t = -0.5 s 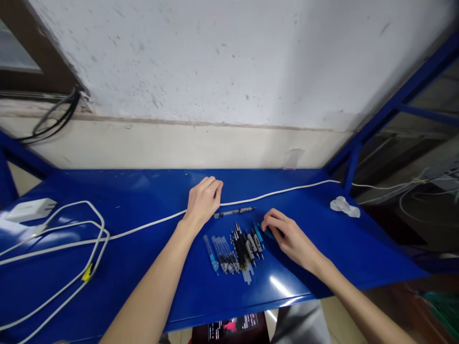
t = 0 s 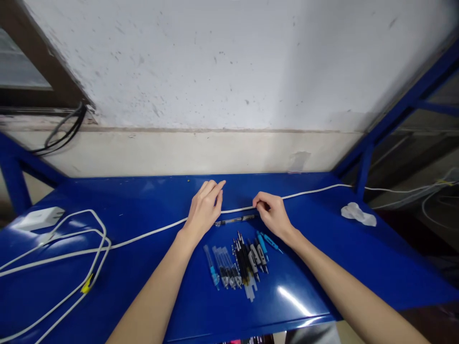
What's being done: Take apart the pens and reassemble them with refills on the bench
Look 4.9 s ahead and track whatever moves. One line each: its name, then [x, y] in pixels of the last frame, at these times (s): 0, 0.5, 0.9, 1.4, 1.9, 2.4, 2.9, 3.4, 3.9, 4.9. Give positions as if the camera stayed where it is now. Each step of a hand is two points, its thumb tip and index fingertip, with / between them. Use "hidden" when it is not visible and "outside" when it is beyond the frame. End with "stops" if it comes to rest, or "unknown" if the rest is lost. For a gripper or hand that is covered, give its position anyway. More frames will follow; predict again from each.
clear pen barrel with blue clip: hidden [197, 220] [202, 274] [204, 267] stops
clear pen barrel with black clip: [227, 222] [227, 222] [227, 222] [227, 222] [227, 222] [239, 207] [237, 202] [231, 197] [234, 202] [233, 202]
gray pen grip section: [248, 218] [248, 218] [248, 218] [246, 217] [248, 215] [253, 205] [253, 202] [247, 195] [244, 201] [248, 201]
left hand: [221, 190]/[226, 181] [202, 215]/[197, 215] [201, 241]/[200, 244] [218, 211]/[219, 214] [229, 197]/[234, 196] [236, 202]/[243, 202] [239, 201]/[247, 193] [220, 201]/[226, 205] [227, 204]/[230, 210] [226, 201]/[227, 209]
right hand: [261, 203]/[254, 208] [263, 208]/[254, 213] [259, 211]/[252, 215] [254, 211]/[243, 215] [240, 222]/[244, 216] [249, 203]/[250, 206] [253, 198]/[252, 209] [239, 197]/[238, 199] [244, 201]/[240, 206] [250, 201]/[246, 205]

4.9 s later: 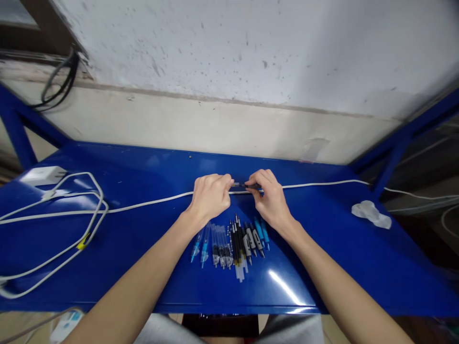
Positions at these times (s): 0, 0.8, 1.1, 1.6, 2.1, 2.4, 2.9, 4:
gray pen grip section: [250, 185] [250, 182] [258, 180] [252, 194] [247, 201] [251, 201] [255, 206] [275, 211]
black ink refill: hidden [241, 181] [237, 176] [233, 171] [234, 174] [234, 174] [237, 176] [239, 177]
left hand: [226, 183]/[227, 191] [233, 181]/[237, 180] [221, 174]/[226, 177] [217, 172]/[223, 175] [217, 174]/[224, 178] [217, 175]/[224, 178] [220, 177]/[227, 179] [226, 178]/[230, 179]
right hand: [252, 186]/[247, 189] [249, 183]/[243, 184] [256, 179]/[251, 183] [240, 189]/[244, 200] [235, 199]/[234, 204] [235, 210]/[235, 211] [234, 223]/[234, 223] [264, 207]/[268, 212]

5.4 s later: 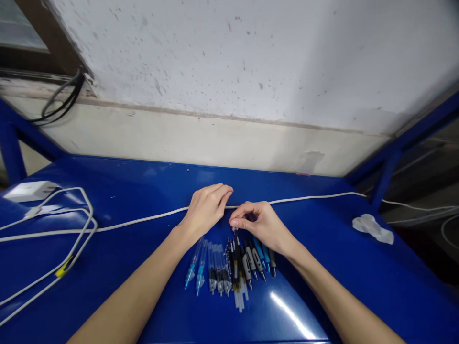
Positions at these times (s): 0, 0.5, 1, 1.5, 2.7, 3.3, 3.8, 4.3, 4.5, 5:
black ink refill: [237, 251] [235, 262] [232, 273] stops
left hand: [228, 192]/[233, 193] [228, 192]/[233, 193] [227, 192]/[231, 193] [227, 192]/[231, 193] [199, 221]/[192, 234] [204, 258]/[212, 258] unknown
right hand: [226, 222]/[231, 226] [223, 232]/[229, 232] [223, 245]/[229, 242] [225, 255]/[232, 245] [245, 203]/[249, 210] stops

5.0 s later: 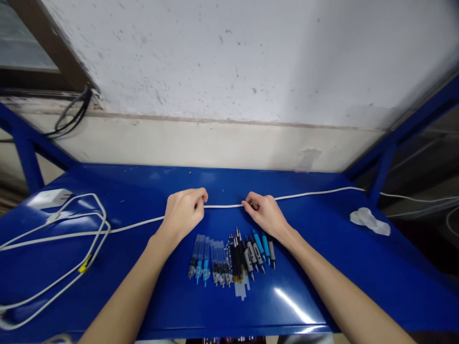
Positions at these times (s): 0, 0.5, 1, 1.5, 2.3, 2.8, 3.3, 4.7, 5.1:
clear pen barrel with black clip: [194, 259] [194, 259] [195, 245] [205, 183] [210, 191] [214, 191] [226, 207] [224, 199] [214, 199]
black ink refill with yellow end: hidden hidden hidden [243, 256] [244, 260] [238, 186] [241, 188] [238, 195] [237, 201]
left hand: [198, 199]/[206, 204] [188, 257]/[185, 256] [191, 252]/[191, 252] [206, 194]/[209, 174] [213, 190]/[216, 175] [213, 192]/[221, 180] [224, 208]/[237, 201] [230, 200]/[233, 200] [233, 201]/[236, 203]
right hand: [245, 202]/[249, 209] [245, 204]/[248, 210] [245, 204]/[248, 210] [244, 204]/[246, 209] [246, 301]/[231, 228] [230, 207]/[246, 161] [230, 209]/[238, 178] [249, 189]/[248, 182] [239, 197]/[243, 188]

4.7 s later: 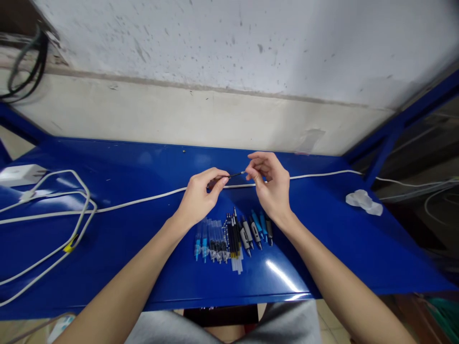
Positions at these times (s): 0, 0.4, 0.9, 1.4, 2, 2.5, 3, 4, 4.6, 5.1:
clear pen barrel with black clip: [221, 178] [210, 178] [197, 178] [185, 179] [185, 181] [185, 181] [186, 182] [188, 183] stops
black ink refill with yellow end: [235, 175] [235, 181] [228, 169] [232, 172] [231, 172] [232, 173] [233, 174] [235, 175] [234, 178] hidden
small metal pen spring: hidden hidden hidden hidden hidden [222, 216] [227, 202] [237, 175] [234, 179] hidden
left hand: [227, 179]/[230, 179] [230, 180]/[233, 183] [222, 170]/[226, 169] [225, 172]/[229, 172] [224, 173]/[229, 174] [224, 174]/[229, 175] [226, 178]/[229, 183] [228, 177]/[233, 179] [227, 179]/[234, 178] [238, 185]/[238, 182]
right hand: [249, 167]/[248, 159] [237, 176]/[242, 166] [227, 221]/[225, 218] [223, 221]/[222, 228] [227, 211]/[225, 219] [227, 209]/[224, 215] [235, 181]/[230, 182] [241, 173]/[237, 174] [236, 176]/[238, 179] [231, 178]/[240, 189]

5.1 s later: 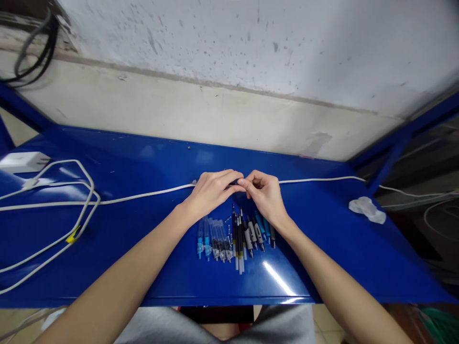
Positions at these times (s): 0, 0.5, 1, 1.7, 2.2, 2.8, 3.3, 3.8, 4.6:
clear pen barrel with black clip: [194, 182] [189, 181] [188, 181] [188, 182] [189, 182] [188, 182] [187, 183] [187, 182] [183, 179]
gray pen grip section: [273, 233] [273, 233] [273, 233] [304, 204] [260, 182] [251, 175] [250, 176] [250, 175] [248, 172]
left hand: [244, 186]/[243, 182] [236, 177]/[238, 176] [231, 173]/[235, 177] [232, 177]/[234, 184] [235, 179]/[236, 185] [234, 179]/[234, 185] [234, 177]/[236, 182] [236, 177]/[237, 180] [235, 177]/[235, 177]
right hand: [238, 178]/[246, 190] [257, 162]/[250, 175] [279, 244]/[287, 209] [319, 196]/[281, 210] [262, 164]/[252, 189] [255, 163]/[247, 173] [252, 166]/[247, 172] [254, 166]/[249, 171] [249, 169]/[250, 167]

